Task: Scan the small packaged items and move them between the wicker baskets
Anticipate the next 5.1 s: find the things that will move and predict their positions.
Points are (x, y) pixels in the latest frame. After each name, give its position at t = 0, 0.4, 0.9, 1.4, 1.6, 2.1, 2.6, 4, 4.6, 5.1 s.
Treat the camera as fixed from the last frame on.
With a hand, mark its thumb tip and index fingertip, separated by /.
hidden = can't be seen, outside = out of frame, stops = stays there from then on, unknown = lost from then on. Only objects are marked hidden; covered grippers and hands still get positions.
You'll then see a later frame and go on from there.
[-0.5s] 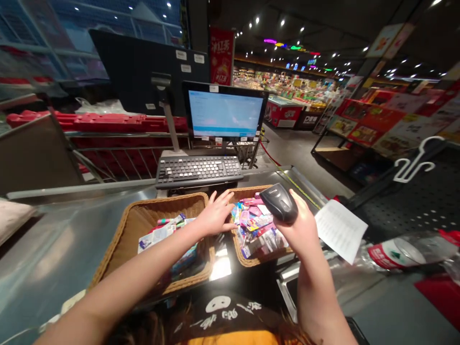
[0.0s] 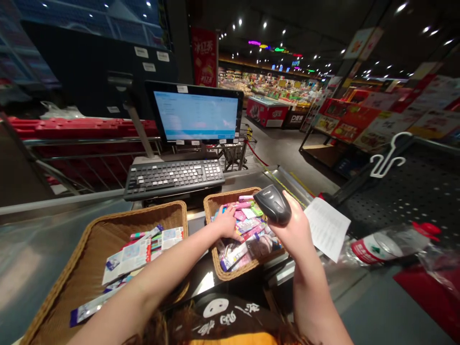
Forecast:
black handheld barcode scanner: (273, 204) (275, 200) (268, 201) (248, 194) (227, 194) (199, 203) (190, 212) (160, 239) (241, 212) (260, 201)
flat pink and yellow blister pack: hidden (244, 213) (229, 203) (192, 185) (179, 181) (153, 185) (133, 191) (124, 241) (134, 237) (134, 237)
left hand: (243, 242)/(237, 224) (238, 239)/(238, 217) (210, 210)/(217, 198) (170, 193)/(178, 175) (159, 194)/(163, 175) (134, 202)/(134, 181) (114, 209)/(113, 187) (113, 249)/(120, 232) (218, 239)/(216, 213) (227, 233)/(232, 222)
right hand: (271, 218)/(272, 200) (273, 213)/(274, 196) (266, 214)/(269, 195) (244, 207)/(248, 184) (228, 209)/(226, 187) (204, 218)/(197, 201) (197, 227)/(187, 210) (168, 255)/(158, 237) (242, 227)/(240, 205) (261, 214)/(261, 194)

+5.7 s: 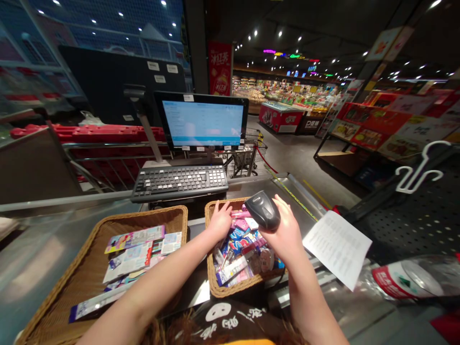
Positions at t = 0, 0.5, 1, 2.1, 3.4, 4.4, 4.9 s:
black handheld barcode scanner: (263, 210) (261, 210) (233, 211) (184, 232) (164, 249) (259, 223) (267, 221)
bright pink oblong package: (239, 214) (233, 209) (204, 181) (167, 192) (156, 274) stops
left hand: (231, 223)/(231, 224) (220, 209)/(226, 205) (186, 183)/(194, 177) (140, 198)/(150, 189) (140, 278)/(148, 277) unknown
right hand: (262, 223)/(262, 204) (260, 224)/(259, 205) (233, 226)/(229, 203) (192, 250)/(178, 227) (171, 265)/(162, 247) (261, 241)/(260, 217) (270, 239)/(268, 216)

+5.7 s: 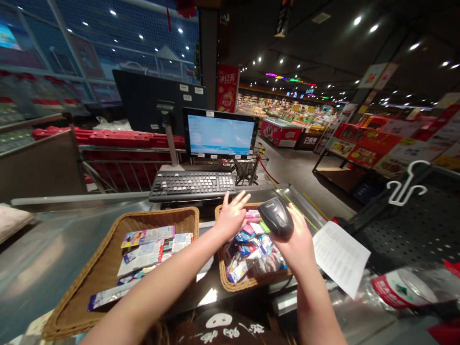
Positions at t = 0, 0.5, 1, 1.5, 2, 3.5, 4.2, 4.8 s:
black handheld barcode scanner: (276, 218) (265, 210) (228, 216) (206, 222) (197, 226) (207, 231) (268, 219) (269, 215)
slim pink and green tube: (251, 215) (229, 203) (203, 193) (187, 192) (180, 195) (187, 235) (179, 239) (179, 239)
long white pack with purple end: (242, 269) hidden hidden hidden hidden hidden (251, 248) (251, 229)
left hand: (246, 218)/(245, 218) (217, 209)/(216, 210) (187, 199)/(187, 201) (166, 198)/(167, 199) (157, 203)/(159, 204) (186, 231)/(188, 231) (252, 267)/(251, 261) (243, 241)/(241, 242)
right hand: (275, 230)/(275, 211) (258, 222)/(265, 202) (230, 229)/(225, 210) (213, 237)/(203, 218) (202, 241)/(193, 224) (212, 246)/(206, 227) (269, 233)/(267, 213) (269, 228)/(269, 209)

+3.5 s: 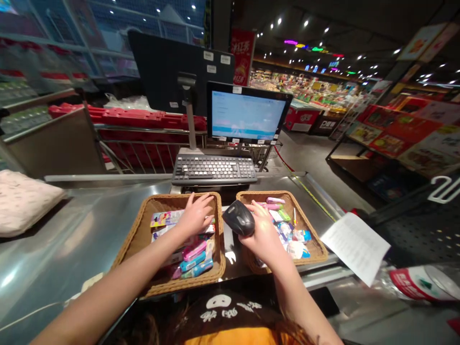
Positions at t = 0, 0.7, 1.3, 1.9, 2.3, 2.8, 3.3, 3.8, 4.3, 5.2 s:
black handheld barcode scanner: (239, 218) (302, 210) (303, 206) (303, 200) (279, 205) (253, 207) (233, 213) (228, 216) (221, 219) (222, 225)
long white pack with purple end: hidden (279, 236) (286, 219) (273, 194) (251, 180) (219, 174) (187, 178) (178, 190) (174, 215) (173, 239)
left hand: (212, 215)/(213, 215) (275, 252)/(273, 246) (269, 228)/(267, 229) (250, 199)/(245, 200) (228, 183)/(228, 180) (202, 179)/(205, 176) (181, 182)/(184, 178) (177, 190)/(177, 188) (170, 216)/(172, 213) (176, 251)/(178, 241)
right hand: (244, 233)/(238, 214) (303, 224)/(302, 204) (303, 219)/(303, 200) (298, 212)/(301, 193) (278, 219)/(278, 196) (256, 223)/(251, 203) (237, 229)/(228, 208) (232, 232)/(226, 210) (224, 234)/(219, 215) (226, 240)/(220, 224)

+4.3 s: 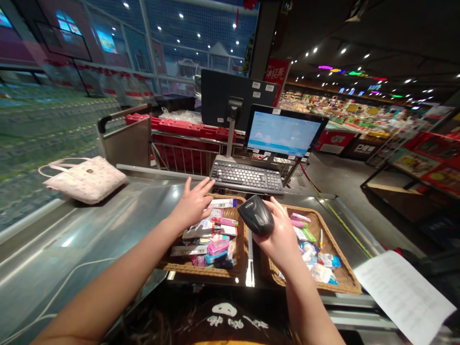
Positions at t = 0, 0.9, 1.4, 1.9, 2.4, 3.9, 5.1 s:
black handheld barcode scanner: (256, 216) (253, 223) (319, 228) (370, 239) (367, 235) (283, 210) (265, 215)
long white pack with purple end: (222, 203) (208, 229) hidden hidden hidden hidden hidden
white and blue oval packaged item: hidden hidden hidden hidden (338, 250) (263, 170) (233, 193)
left hand: (210, 207)/(211, 205) (206, 241)/(208, 233) (275, 241)/(288, 231) unknown
right hand: (257, 230)/(254, 212) (256, 238)/(251, 222) (318, 242)/(318, 221) (365, 253)/(372, 232) (363, 248)/(368, 229) (289, 225)/(283, 208) (270, 230)/(263, 212)

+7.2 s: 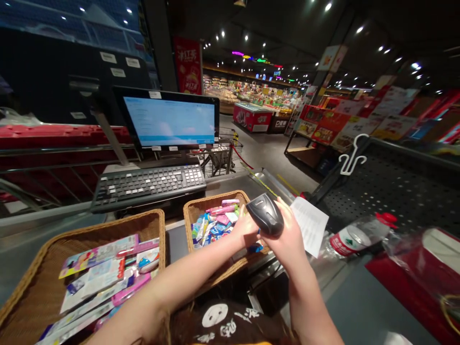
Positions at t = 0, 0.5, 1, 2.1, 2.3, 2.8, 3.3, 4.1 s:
black handheld barcode scanner: (265, 215) (265, 213) (262, 213) (218, 211) (194, 216) (166, 226) (162, 229) (141, 256)
round white and pink packaged item: hidden hidden (246, 225) (172, 182) (157, 183) (131, 186) (124, 187) (121, 258)
right hand: (261, 228)/(263, 207) (263, 225)/(265, 207) (261, 225)/(261, 207) (219, 225)/(215, 203) (199, 231)/(190, 209) (177, 243)/(160, 223) (172, 245)/(156, 226) (150, 271)/(136, 258)

